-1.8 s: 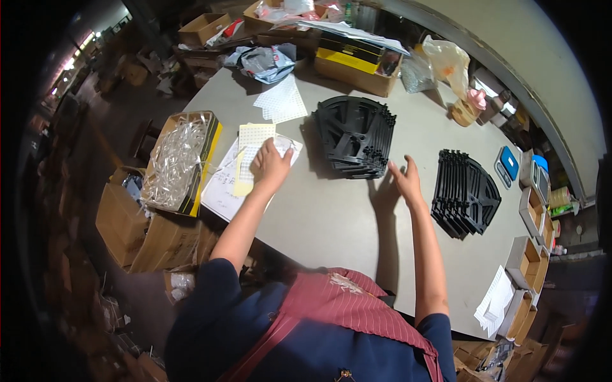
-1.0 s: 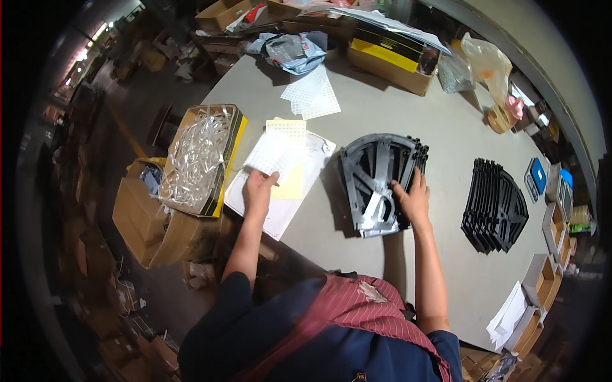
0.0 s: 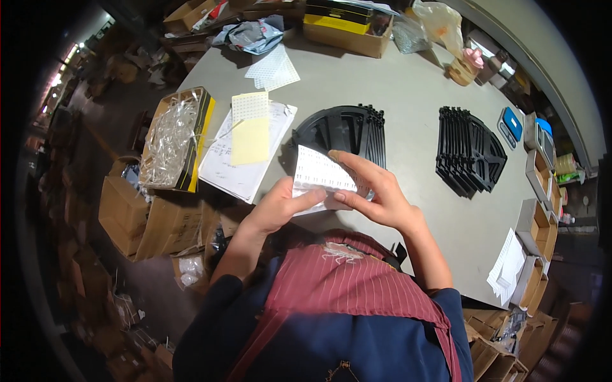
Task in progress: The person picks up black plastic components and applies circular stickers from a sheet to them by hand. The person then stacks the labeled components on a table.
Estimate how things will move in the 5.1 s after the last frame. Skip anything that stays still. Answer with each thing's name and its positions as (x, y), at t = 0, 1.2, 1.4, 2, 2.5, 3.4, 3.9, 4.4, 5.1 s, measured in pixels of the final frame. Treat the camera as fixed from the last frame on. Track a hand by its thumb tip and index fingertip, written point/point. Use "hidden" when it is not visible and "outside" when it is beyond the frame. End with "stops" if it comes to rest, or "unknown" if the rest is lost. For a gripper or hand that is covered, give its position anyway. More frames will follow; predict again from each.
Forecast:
white sheet of round stickers: (321, 179) (344, 180) (343, 182) (348, 181) (337, 183) (346, 87) (306, 65) stops
creased white sheet of round stickers: (266, 65) (266, 65) (266, 65) (266, 65) (266, 65) (266, 65) (263, 67) (262, 66) (250, 63)
left hand: (321, 193)/(331, 184) (330, 195)/(339, 172) (330, 197)/(340, 178) (332, 199)/(343, 182) (327, 196)/(340, 181) (266, 81)/(245, 72) (265, 80)/(248, 73) (264, 80)/(252, 75) (245, 70)/(249, 70)
right hand: (341, 197)/(339, 156) outside/(459, 377) outside/(465, 370) (365, 216)/(351, 186) (371, 190)/(362, 155) (366, 95)/(365, 93) (329, 83)/(334, 68) (302, 90)/(288, 81) (297, 90)/(286, 76)

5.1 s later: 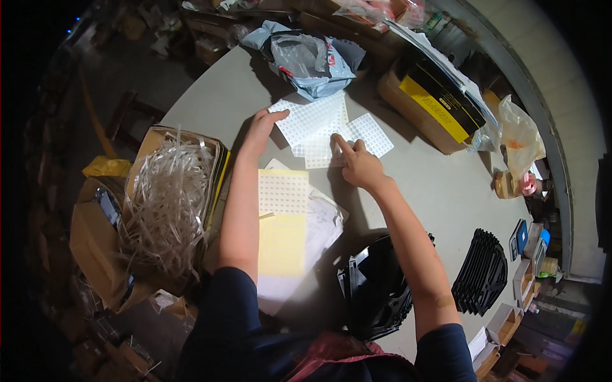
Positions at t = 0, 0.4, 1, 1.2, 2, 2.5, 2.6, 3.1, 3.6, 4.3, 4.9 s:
creased white sheet of round stickers: (303, 117) (304, 116) (301, 117) (298, 116) (444, 361) outside outside outside outside (363, 378) outside
black fan-shaped plastic component: (374, 283) (374, 283) (374, 283) (374, 283) (374, 283) (374, 283) (374, 283) (374, 283) (374, 283) (375, 273) (420, 289)
left hand: (287, 112)/(289, 110) (282, 108)/(286, 108) (282, 110)/(286, 107) (279, 109)/(283, 105) (404, 311)/(417, 269) (406, 379)/(416, 363) (407, 379)/(413, 368) (407, 379)/(413, 367) (391, 371)/(390, 369) (353, 339)/(349, 332) (362, 343)/(365, 329)
right hand: (349, 169)/(339, 141) (359, 185)/(343, 156) (355, 179)/(339, 153) (353, 175)/(339, 150) (416, 331)/(461, 299) (421, 375)/(443, 351) (421, 378)/(440, 356) (420, 379)/(429, 366) (407, 369)/(416, 369) (389, 253)/(396, 242) (414, 277)/(418, 278)

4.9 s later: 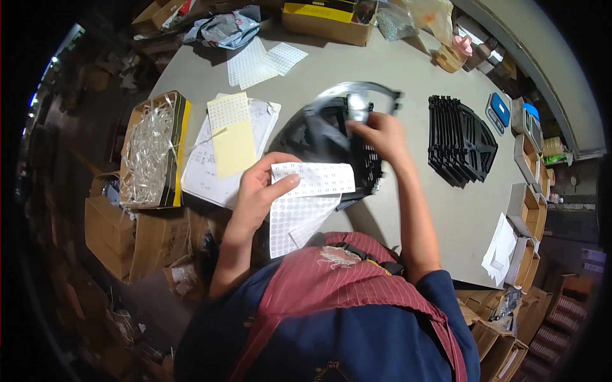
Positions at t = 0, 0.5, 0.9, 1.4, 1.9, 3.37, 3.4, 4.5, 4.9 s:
creased white sheet of round stickers: (304, 201) (320, 190) (311, 202) (299, 203) (279, 198) (269, 200) (266, 201) (262, 179) (252, 192)
black fan-shaped plastic component: (352, 124) (420, 214) (420, 214) (420, 214) (420, 214) (420, 214) (420, 214) hidden hidden
black fan-shaped plastic component: hidden (321, 145) (321, 145) (321, 145) (321, 145) (325, 152) (324, 153) (423, 210) (418, 211)
left hand: (297, 178)/(299, 165) (309, 183)/(312, 173) (308, 190)/(308, 182) (296, 182)/(295, 176) (273, 175)/(275, 169) (258, 176)/(259, 167) (255, 177)/(256, 167) (246, 154)/(249, 144) (234, 172)/(232, 159)
right hand: (353, 127)/(368, 137) (388, 186)/(395, 176) (338, 191)/(340, 182) (340, 183)/(331, 175) (323, 131)/(326, 126) (323, 128)/(320, 123) (324, 125)/(323, 119) (404, 190)/(411, 193) (354, 144)/(342, 126)

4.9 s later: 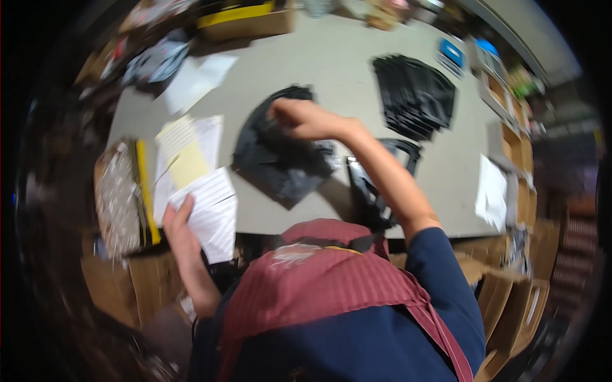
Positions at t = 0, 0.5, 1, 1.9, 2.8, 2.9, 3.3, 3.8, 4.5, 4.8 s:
creased white sheet of round stickers: (210, 212) (212, 218) (221, 202) (214, 213) (200, 201) (202, 195) (207, 195) (264, 193) (251, 209) (246, 208)
black fan-shaped plastic component: (276, 153) (276, 153) (276, 153) (271, 154) (276, 157) (280, 156) (374, 175) (389, 174) stops
left hand: (188, 199)/(184, 188) (190, 203)/(190, 191) (199, 184)/(199, 173) (191, 197)/(192, 184) (178, 189)/(177, 176) (178, 187)/(178, 175) (183, 184)/(184, 171) (243, 175)/(243, 173) (231, 184)/(237, 183) (224, 186)/(229, 184)
right hand: (290, 133)/(273, 120) (271, 118)/(263, 107) (277, 131)/(272, 126) (269, 132)/(275, 116) (275, 155)/(290, 144) (279, 157)/(295, 147) (368, 170)/(384, 173) (352, 158)/(361, 150) (271, 156)/(268, 151) (270, 141)/(275, 135)

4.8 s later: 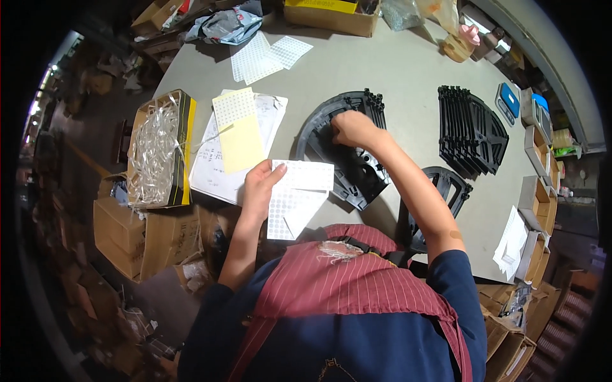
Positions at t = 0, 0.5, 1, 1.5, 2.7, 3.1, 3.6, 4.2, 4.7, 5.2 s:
creased white sheet of round stickers: (298, 195) (271, 178) (268, 172) (271, 192) (260, 161) (256, 157) (253, 149) (256, 131) (295, 140) (295, 144)
black fan-shaped plastic component: (335, 151) (346, 157) (429, 208) (438, 203) hidden hidden hidden hidden hidden hidden
black fan-shaped plastic component: hidden hidden (345, 141) (337, 146) (434, 210) (434, 208) (435, 208) (426, 203) stops
left hand: (283, 167)/(287, 167) (250, 154)/(255, 149) (245, 147)/(252, 140) (246, 167)/(253, 160) (259, 138)/(254, 130) (258, 133)/(253, 130) (256, 129)/(252, 127) (247, 106)/(246, 103) (283, 112)/(286, 107) (280, 116)/(284, 111)
right hand: (336, 137)/(341, 132) (351, 155)/(370, 155) (419, 179)/(430, 181) (342, 115)/(344, 111) (435, 207)/(443, 220) (435, 205)/(445, 217) (436, 206)/(445, 218) (427, 205)/(436, 215) (431, 197)/(438, 209) (423, 194)/(429, 207)

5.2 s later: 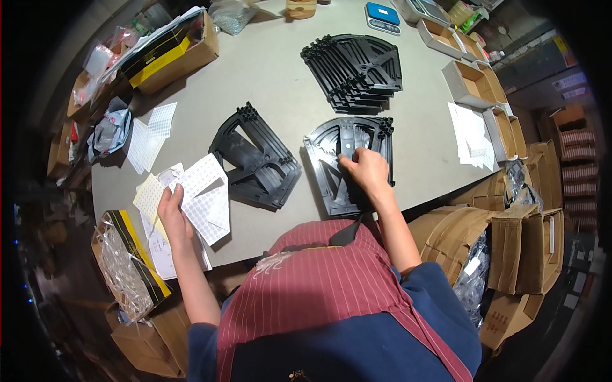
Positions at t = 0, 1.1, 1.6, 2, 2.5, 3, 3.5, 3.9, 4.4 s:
creased white sheet of round stickers: (205, 198) (232, 214) (229, 217) (232, 214) (230, 219) (222, 217) (225, 219) (223, 218) (227, 213)
left hand: (178, 186)/(180, 178) (206, 198)/(212, 192) (201, 203)/(206, 194) (204, 198)/(210, 192) (202, 204)/(208, 197) (195, 206)/(199, 199) (197, 208)/(203, 200) (193, 210)/(195, 202) (195, 205)/(199, 197)
right hand: (342, 158)/(358, 164) (374, 140)/(388, 150) (371, 149)/(382, 153) (362, 146)/(367, 149) (368, 146)/(369, 146) (368, 156)/(378, 149) (376, 158)/(381, 143) (376, 152)/(391, 149) (384, 152)/(389, 154)

